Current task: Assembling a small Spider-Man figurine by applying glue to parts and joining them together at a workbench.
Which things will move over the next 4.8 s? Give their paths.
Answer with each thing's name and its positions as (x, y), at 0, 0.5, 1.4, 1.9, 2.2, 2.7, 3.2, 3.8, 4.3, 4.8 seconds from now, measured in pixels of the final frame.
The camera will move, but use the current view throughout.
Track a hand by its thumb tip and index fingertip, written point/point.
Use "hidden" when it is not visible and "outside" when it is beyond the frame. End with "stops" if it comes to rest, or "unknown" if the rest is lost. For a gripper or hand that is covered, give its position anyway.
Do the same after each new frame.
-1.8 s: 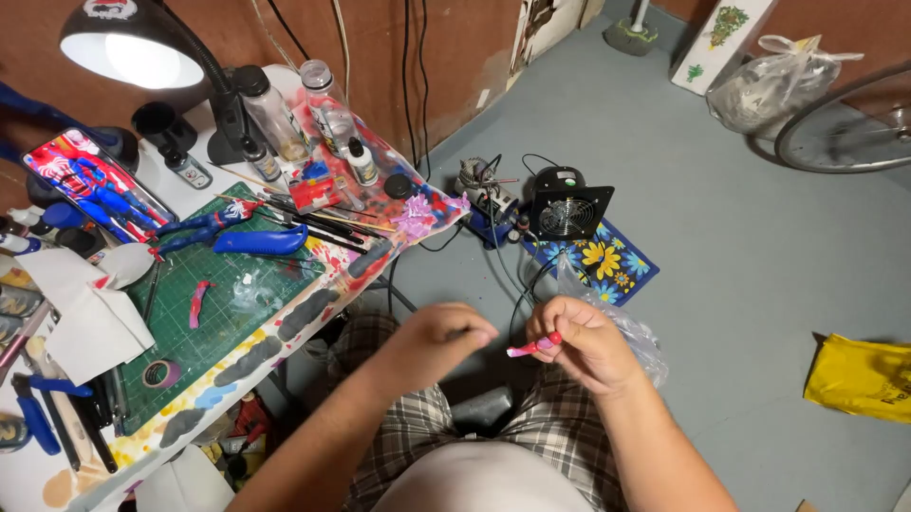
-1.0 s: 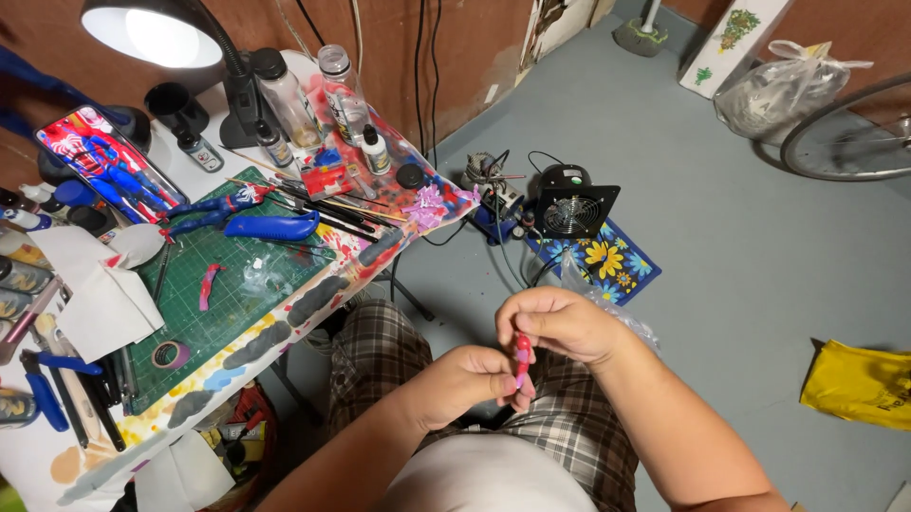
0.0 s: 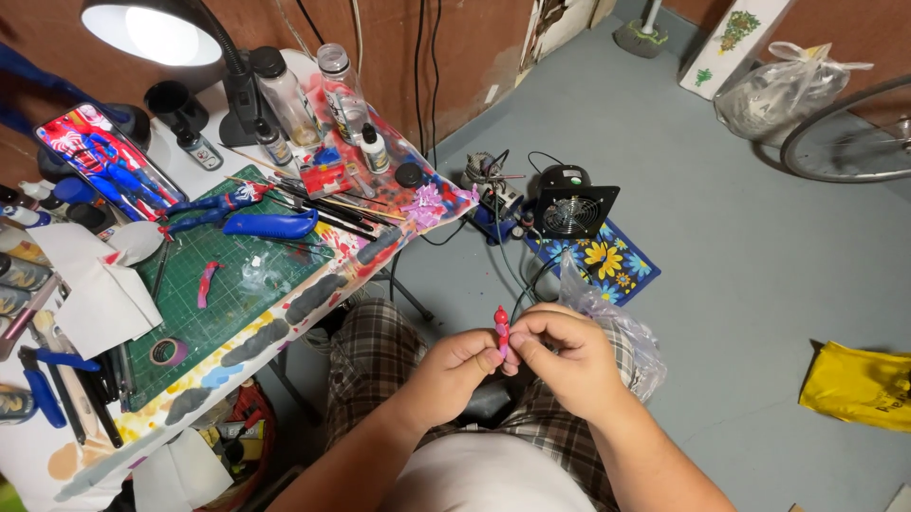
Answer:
red and blue figurine arm: (503, 331) (506, 334) (512, 361) (545, 396) (444, 326) (366, 283) (363, 281) (397, 286) (437, 299) (445, 306)
scrap of pink masking tape: hidden hidden hidden (522, 324) (491, 243) (429, 193) (433, 200) hidden hidden hidden
left hand: (503, 352)/(512, 368) (505, 353)/(513, 369) (500, 377)/(503, 396) (520, 408)/(524, 427) (435, 346)/(450, 351) (368, 303)/(362, 303) (364, 306)/(363, 304) (403, 307)/(405, 308) (443, 320)/(443, 318) (457, 331)/(449, 318)
right hand: (514, 334)/(507, 345) (517, 333)/(511, 350) (519, 350)/(508, 353) (524, 311)/(520, 321) (498, 243)/(494, 251) (434, 203)/(439, 207) (434, 219)/(435, 216) (439, 282)/(433, 297) (440, 315)/(432, 306) (450, 319)/(447, 314)

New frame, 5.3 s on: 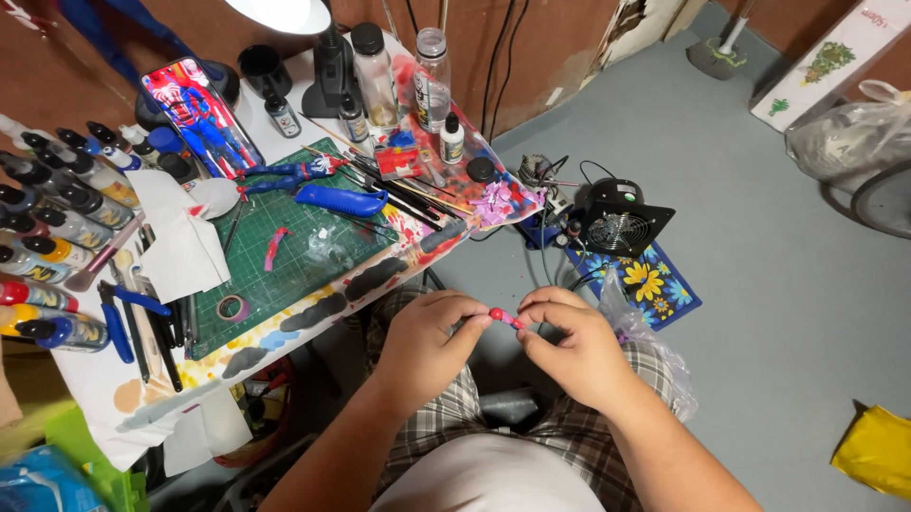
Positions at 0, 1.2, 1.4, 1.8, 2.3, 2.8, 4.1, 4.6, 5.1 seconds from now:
red and blue figurine arm: (507, 319) (510, 310) (512, 310) (516, 313) (509, 323) (516, 327) (504, 320) (472, 304) (464, 267)
scrap of pink masking tape: hidden hidden hidden hidden hidden hidden hidden (536, 306) (501, 203)
left hand: (490, 317)/(486, 306) (482, 309)/(473, 322) (482, 308)/(474, 325) (488, 314)/(479, 326) (487, 316)/(477, 328) (490, 320)/(482, 329) (478, 315)/(475, 314) (447, 297)/(445, 296) (436, 260)/(434, 255)
right hand: (524, 333)/(518, 325) (529, 331)/(534, 321) (517, 326)/(519, 320) (522, 320)/(522, 320) (518, 335)/(525, 326) (527, 336)/(537, 326) (535, 338)/(533, 338) (546, 302)/(544, 311) (500, 205)/(503, 207)

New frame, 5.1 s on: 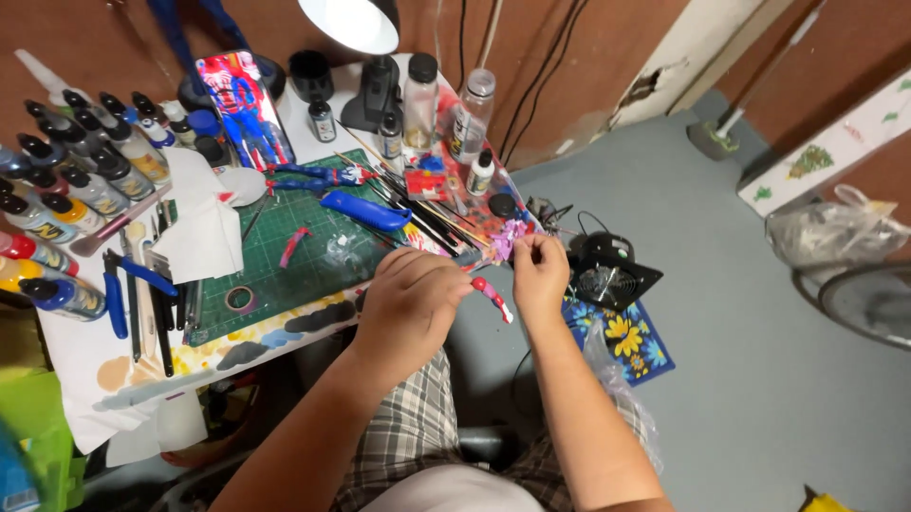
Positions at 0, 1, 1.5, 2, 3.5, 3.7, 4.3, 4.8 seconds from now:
red and blue figurine arm: (494, 297) (485, 302) (525, 335) (550, 365) (553, 373) stops
left hand: (468, 286)/(466, 281) (463, 281)/(462, 284) (505, 304)/(509, 311) (538, 333)/(541, 343) (532, 351)/(516, 372) (536, 354)/(527, 376) (543, 356)/(528, 382) (551, 362)/(528, 378)
right hand: (518, 242)/(522, 245) (536, 297)/(534, 304) (547, 392)/(543, 397) (548, 386)/(544, 392) (567, 377)/(566, 379) (551, 379)/(557, 376) (551, 377)/(559, 384) (552, 377)/(558, 385)

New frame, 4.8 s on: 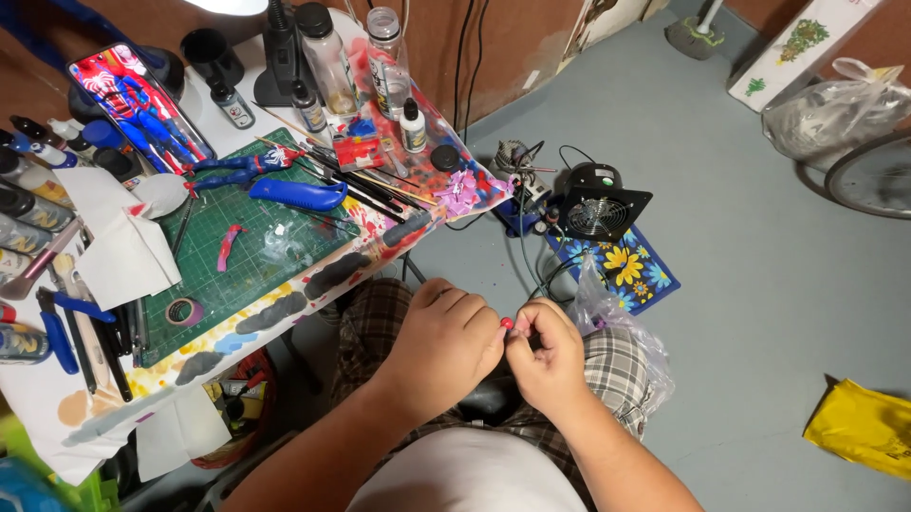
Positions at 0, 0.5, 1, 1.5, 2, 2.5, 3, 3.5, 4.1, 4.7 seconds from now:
red and blue figurine arm: (508, 326) (512, 328) (513, 331) (510, 329) (510, 331) (496, 322) (495, 303) (493, 304) (391, 271) (350, 262)
scrap of pink masking tape: hidden hidden hidden hidden hidden hidden hidden (561, 333) (477, 199) (462, 189)
left hand: (497, 317)/(476, 338) (498, 323)/(487, 333) (499, 331)/(493, 333) (496, 329)/(492, 329) (488, 323)/(485, 323) (482, 318)/(471, 326) (473, 303)/(461, 314) (468, 285)/(472, 289) (371, 236)/(381, 244) (326, 230)/(333, 241)
right hand: (513, 329)/(519, 336) (518, 327)/(522, 339) (520, 330)/(527, 341) (519, 332)/(525, 341) (523, 328)/(519, 323) (508, 326)/(514, 328) (488, 339)/(491, 335) (562, 335)/(562, 338) (480, 199)/(485, 206) (465, 194)/(480, 192)

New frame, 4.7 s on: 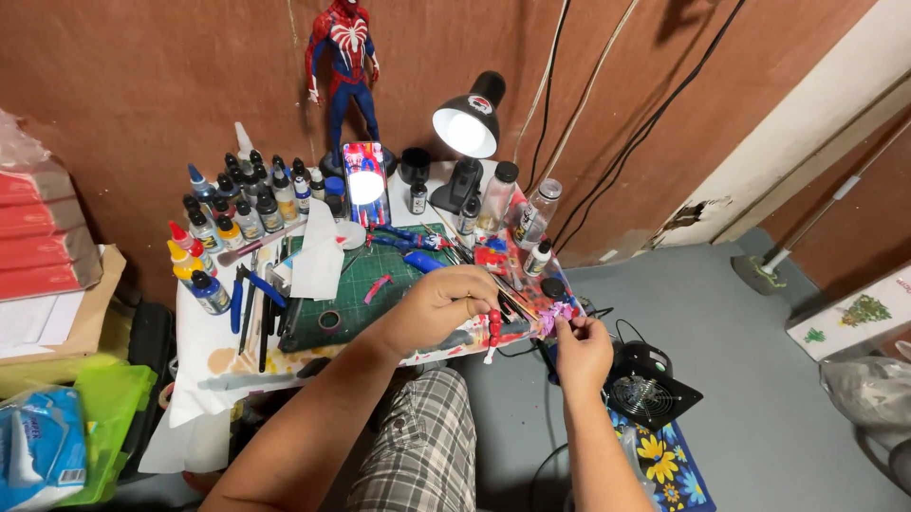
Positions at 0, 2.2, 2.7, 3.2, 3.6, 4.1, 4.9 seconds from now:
red and blue figurine arm: (494, 333) (388, 254) (388, 262) stops
red figurine arm wrapped in pink tape: (377, 289) (377, 289) (377, 289) (377, 289) (381, 285) (459, 323) (565, 426)
left hand: (494, 303)/(495, 312) (368, 240)/(366, 244) (366, 250)/(359, 258) (342, 266)/(349, 273) (374, 297)/(358, 296) (424, 325)/(424, 340) (539, 421)/(551, 426)

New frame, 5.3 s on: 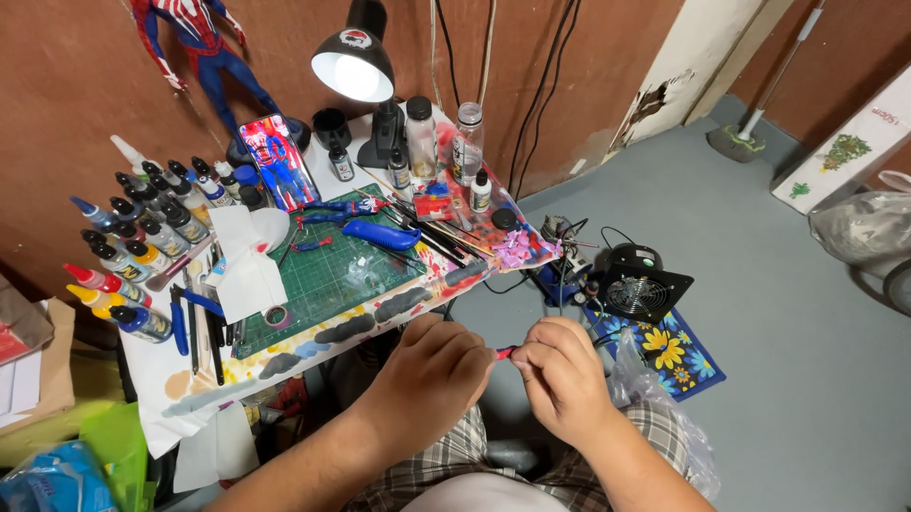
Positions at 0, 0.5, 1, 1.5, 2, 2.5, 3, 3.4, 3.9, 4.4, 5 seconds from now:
red figurine arm wrapped in pink tape: (504, 353) (500, 340) (506, 321) (484, 316) (462, 295) (477, 300) (487, 320) (495, 327) (508, 357) (512, 343) (521, 354)
scrap of pink masking tape: hidden hidden (515, 326) (548, 292) (516, 244) hidden hidden hidden hidden hidden hidden
left hand: (481, 359)/(482, 363) (480, 346)/(472, 355) (484, 327)/(486, 337) (462, 323)/(469, 320) (453, 309)/(449, 310) (476, 325)/(468, 324) (495, 344)/(486, 334) (502, 350)/(502, 340) (499, 331)/(497, 347) (496, 341)/(496, 333) (502, 333)/(500, 350)
right hand: (524, 357)/(519, 357) (515, 347)/(515, 349) (522, 334)/(521, 333) (557, 289)/(556, 296) (519, 250)/(527, 245) (499, 294)/(494, 293) (506, 299)/(498, 311) (502, 305)/(499, 316) (508, 317)/(504, 328) (550, 369)/(550, 359) (549, 362)/(539, 357)

